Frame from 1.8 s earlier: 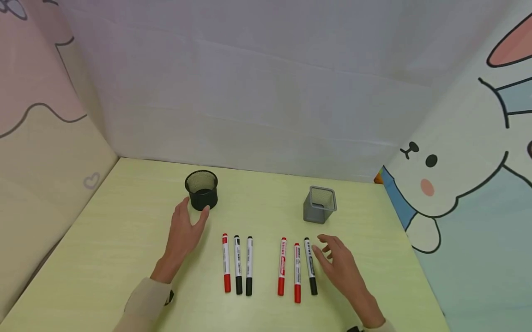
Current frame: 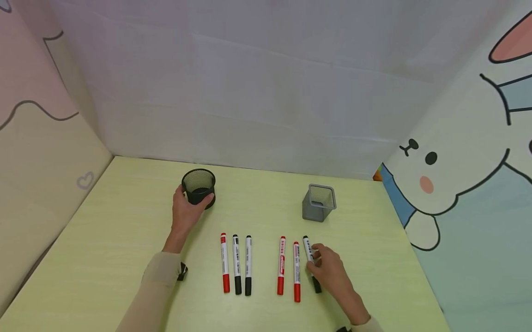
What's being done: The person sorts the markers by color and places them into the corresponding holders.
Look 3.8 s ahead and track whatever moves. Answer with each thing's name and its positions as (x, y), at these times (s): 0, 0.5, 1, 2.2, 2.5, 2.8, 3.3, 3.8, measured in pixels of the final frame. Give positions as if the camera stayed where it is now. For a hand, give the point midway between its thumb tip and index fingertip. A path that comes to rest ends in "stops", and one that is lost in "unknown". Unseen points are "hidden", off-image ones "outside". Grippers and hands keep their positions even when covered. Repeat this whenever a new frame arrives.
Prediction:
black-capped white marker: (312, 265) (312, 265) (313, 264) (310, 248) (307, 243) (302, 238) (294, 230) (286, 220)
right hand: (308, 257) (308, 257) (309, 257) (309, 241) (306, 237) (301, 230) (295, 223) (288, 212)

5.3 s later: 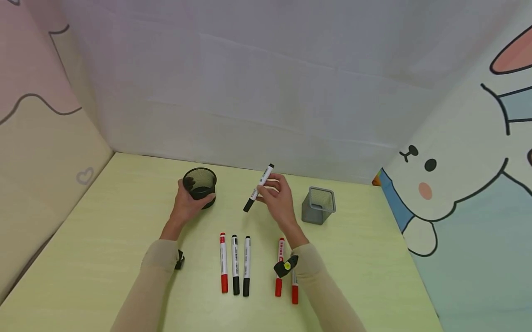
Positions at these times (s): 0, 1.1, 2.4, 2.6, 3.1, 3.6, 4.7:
black-capped white marker: (258, 188) (241, 171) (202, 173) (199, 174) (193, 182) (192, 188) (197, 180)
right hand: (261, 182) (241, 166) (200, 171) (198, 173) (191, 180) (189, 185) (218, 176)

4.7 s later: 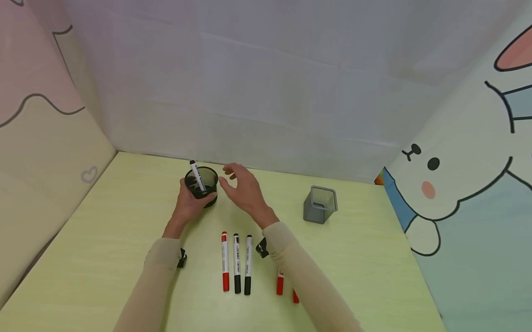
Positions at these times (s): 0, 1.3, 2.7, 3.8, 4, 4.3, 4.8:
right hand: (220, 175) (257, 201) (253, 247) (250, 253) (251, 253) (253, 251) (254, 248)

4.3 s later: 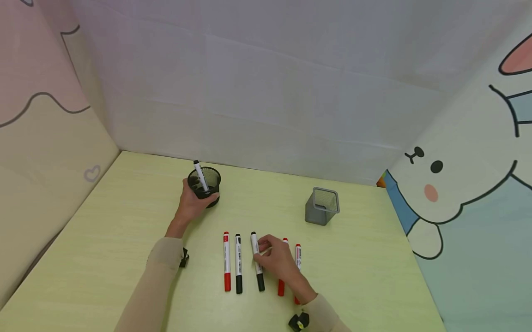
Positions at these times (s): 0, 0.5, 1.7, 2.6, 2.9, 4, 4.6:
black-capped white marker: (258, 262) (258, 259) (255, 229) (247, 201) (246, 194) (233, 167) (216, 164)
right hand: (254, 251) (255, 248) (254, 218) (249, 192) (247, 185) (235, 161) (217, 159)

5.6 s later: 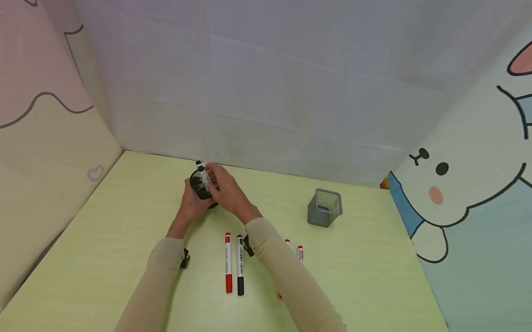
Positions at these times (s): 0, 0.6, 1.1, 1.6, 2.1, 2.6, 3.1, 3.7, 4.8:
right hand: (204, 176) (198, 183) (200, 183) (212, 185) (227, 186) (238, 198) (243, 213) (243, 232) (239, 249)

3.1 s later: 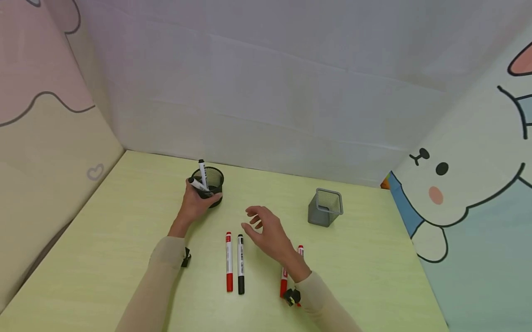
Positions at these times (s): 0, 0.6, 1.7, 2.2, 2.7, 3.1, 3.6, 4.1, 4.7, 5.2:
black-capped white marker: (241, 264) (241, 264) (241, 264) (245, 261) (248, 258) (247, 254) (245, 244) (243, 232) (244, 213) (245, 194)
right hand: (242, 219) (243, 237) (239, 254) (242, 252) (243, 249) (243, 244) (242, 234) (242, 222) (244, 204) (247, 185)

